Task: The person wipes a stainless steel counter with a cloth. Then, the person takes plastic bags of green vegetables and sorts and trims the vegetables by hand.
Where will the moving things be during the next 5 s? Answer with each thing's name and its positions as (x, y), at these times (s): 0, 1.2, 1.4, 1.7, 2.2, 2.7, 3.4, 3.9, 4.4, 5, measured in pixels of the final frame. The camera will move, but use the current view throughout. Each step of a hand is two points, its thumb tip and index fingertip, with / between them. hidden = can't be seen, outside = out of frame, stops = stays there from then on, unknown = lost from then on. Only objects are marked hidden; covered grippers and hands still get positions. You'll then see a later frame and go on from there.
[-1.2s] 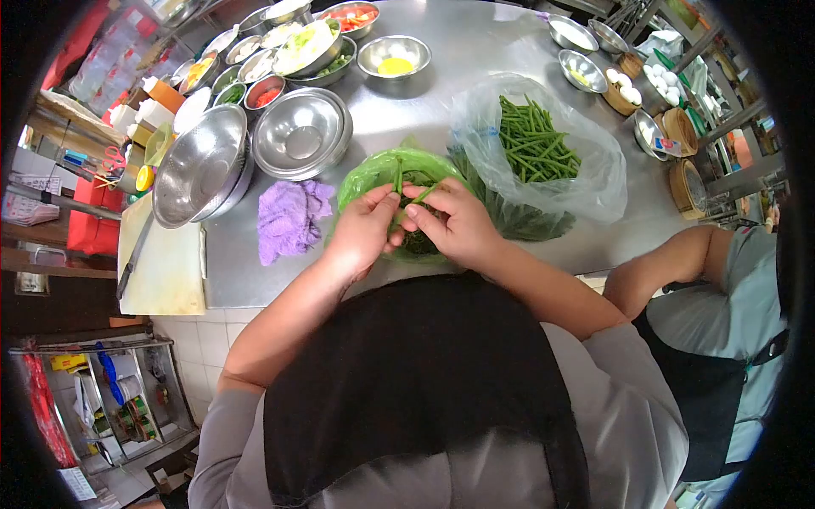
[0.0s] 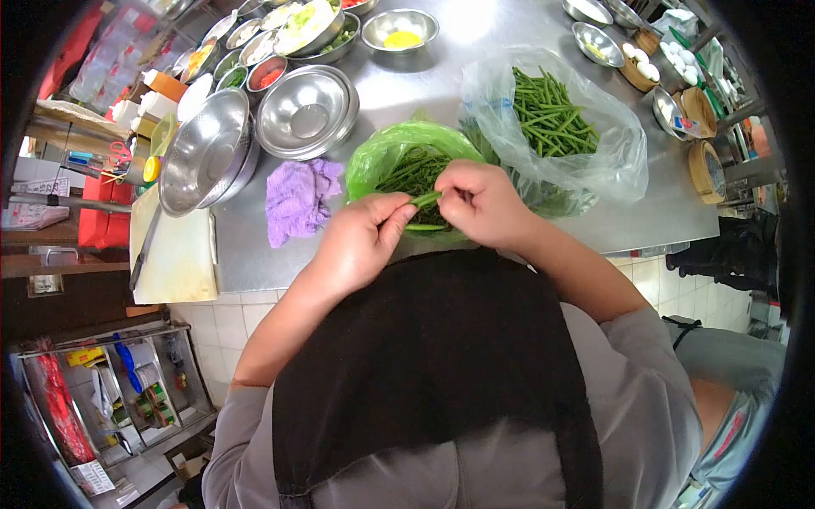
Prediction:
small bunch of green beans: (422, 204) (422, 213) (429, 219) (377, 186) (376, 178) (383, 169) (397, 180) (372, 167) (345, 162) (406, 196)
left hand: (409, 213)/(407, 205) (421, 234)/(423, 241) (426, 236)/(425, 235) (375, 174)/(387, 174) (369, 170)/(382, 166) (359, 161)/(380, 152) (376, 168)/(398, 165) (358, 164)/(370, 155) (329, 154)/(346, 149) (401, 197)/(407, 195)
right hand: (447, 193)/(448, 201) (449, 209)/(455, 204) (445, 201)/(445, 206) (435, 196)/(431, 187) (435, 199)/(434, 199) (409, 201)/(402, 189) (420, 205)/(411, 194) (418, 191)/(415, 190) (443, 193)/(439, 186) (441, 212)/(428, 177)

